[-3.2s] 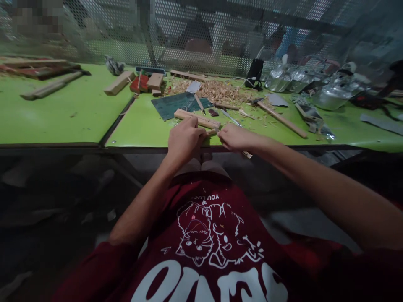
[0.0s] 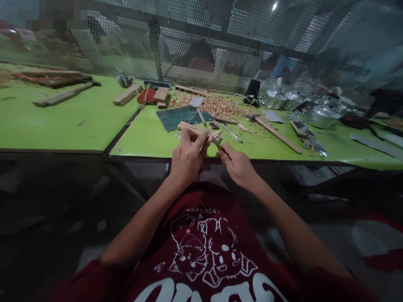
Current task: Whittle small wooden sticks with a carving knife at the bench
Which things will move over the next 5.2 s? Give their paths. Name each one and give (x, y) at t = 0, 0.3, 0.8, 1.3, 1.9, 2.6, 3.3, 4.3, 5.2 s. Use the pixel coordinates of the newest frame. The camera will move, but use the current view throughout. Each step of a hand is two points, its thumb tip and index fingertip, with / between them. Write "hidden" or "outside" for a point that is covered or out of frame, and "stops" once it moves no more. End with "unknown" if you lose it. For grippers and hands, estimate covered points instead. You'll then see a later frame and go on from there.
small whittled wooden stick: (210, 138) (216, 153) (217, 161) (213, 163) (214, 165) (216, 166) (220, 168) (217, 168) (217, 167)
carving knife with yellow handle: (219, 147) (220, 157) (221, 166) (217, 168) (221, 171) (224, 170) (226, 173) stops
left hand: (207, 143)/(209, 132) (216, 159)/(215, 159) (219, 165)/(222, 168) (214, 168)/(220, 164) (215, 170)/(222, 167) (217, 171)/(221, 174) (220, 174)/(224, 174) (220, 172)/(216, 182) (219, 172)/(215, 186)
right hand: (218, 150)/(216, 153) (220, 161)/(218, 163) (223, 170)/(217, 168) (220, 175)/(210, 166) (225, 177)/(213, 164) (226, 177)/(216, 165) (229, 178)/(217, 168) (226, 175)/(218, 166) (227, 178)/(216, 170)

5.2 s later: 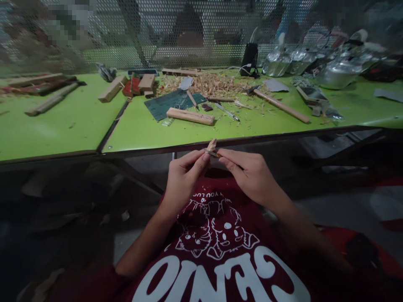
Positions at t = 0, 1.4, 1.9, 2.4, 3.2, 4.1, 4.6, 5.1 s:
small whittled wooden stick: (210, 149) (208, 149) (206, 147) (204, 144) (204, 146) (208, 148) stops
carving knife with yellow handle: (217, 155) (215, 153) (212, 152) (209, 147) (211, 148) (215, 150) (218, 144) (216, 147)
left hand: (212, 155)/(211, 170) (210, 154)/(214, 151) (207, 154)/(210, 163) (205, 151)/(206, 168) (206, 151)/(208, 159) (212, 153)/(212, 165) (210, 153)/(214, 155) (211, 152)/(211, 165)
right hand: (222, 159)/(210, 153) (217, 157)/(205, 151) (214, 155)/(206, 150) (212, 151)/(206, 145) (214, 153)/(205, 146) (219, 154)/(214, 146) (221, 148)/(215, 157) (218, 151)/(215, 155)

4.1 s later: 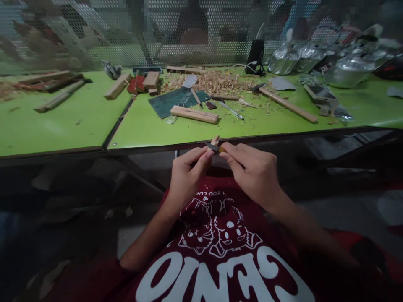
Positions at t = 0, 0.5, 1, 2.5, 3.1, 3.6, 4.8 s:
left hand: (215, 152)/(216, 164) (214, 152)/(218, 154) (214, 151)/(215, 164) (212, 151)/(210, 165) (212, 151)/(211, 165) (213, 152)/(211, 165) (212, 149)/(218, 164)
right hand: (223, 153)/(218, 145) (225, 147)/(218, 156) (222, 150)/(218, 154) (219, 150)/(218, 155) (218, 150)/(217, 155) (218, 150)/(218, 154) (227, 147)/(220, 147)

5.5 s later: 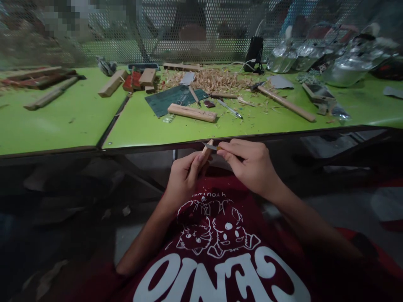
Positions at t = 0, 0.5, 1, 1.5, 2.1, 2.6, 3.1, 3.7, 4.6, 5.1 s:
small whittled wooden stick: (206, 154) (208, 161) (205, 154) (199, 151) (196, 157) (199, 157) (195, 159) (193, 152) (188, 157) (200, 156)
carving knife with yellow handle: (217, 148) (241, 115) (216, 150) (209, 144) (215, 141) (207, 152) (233, 112) (206, 146) (245, 108) (210, 149)
left hand: (205, 155)/(207, 170) (202, 157)/(212, 168) (205, 154)/(205, 175) (197, 151)/(205, 161) (194, 152)/(206, 165) (202, 159)/(202, 174) (196, 157)/(197, 171) (198, 156)/(201, 157) (193, 157)/(199, 162) (197, 159)/(200, 176)
right hand: (220, 150)/(214, 148) (238, 118)/(233, 119) (217, 153)/(211, 152) (210, 147)/(207, 145) (216, 146)/(209, 147) (211, 153)/(207, 153) (228, 122)/(227, 124) (207, 147)/(206, 145) (240, 114)/(238, 118) (212, 154)/(207, 148)

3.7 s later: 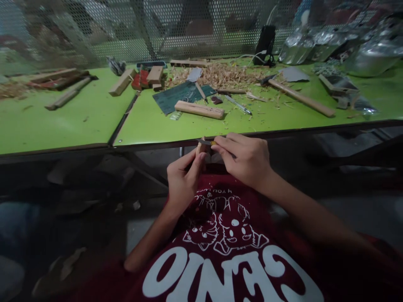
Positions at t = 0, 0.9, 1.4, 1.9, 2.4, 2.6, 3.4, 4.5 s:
carving knife with yellow handle: (213, 143) (255, 104) (218, 146) (213, 141) (244, 110) (246, 108) (216, 147) (222, 146)
left hand: (205, 154)/(208, 155) (200, 155)/(206, 160) (204, 157)/(207, 175) (204, 153)/(206, 167) (197, 155)/(203, 167) (204, 158)/(206, 174) (207, 158)/(211, 158) (209, 159)/(209, 158)
right hand: (215, 145)/(213, 142) (249, 110)/(247, 115) (220, 152)/(215, 146) (215, 143)/(217, 140) (237, 118)/(240, 125) (248, 113)/(244, 119) (218, 147)/(215, 146) (226, 146)/(222, 148)

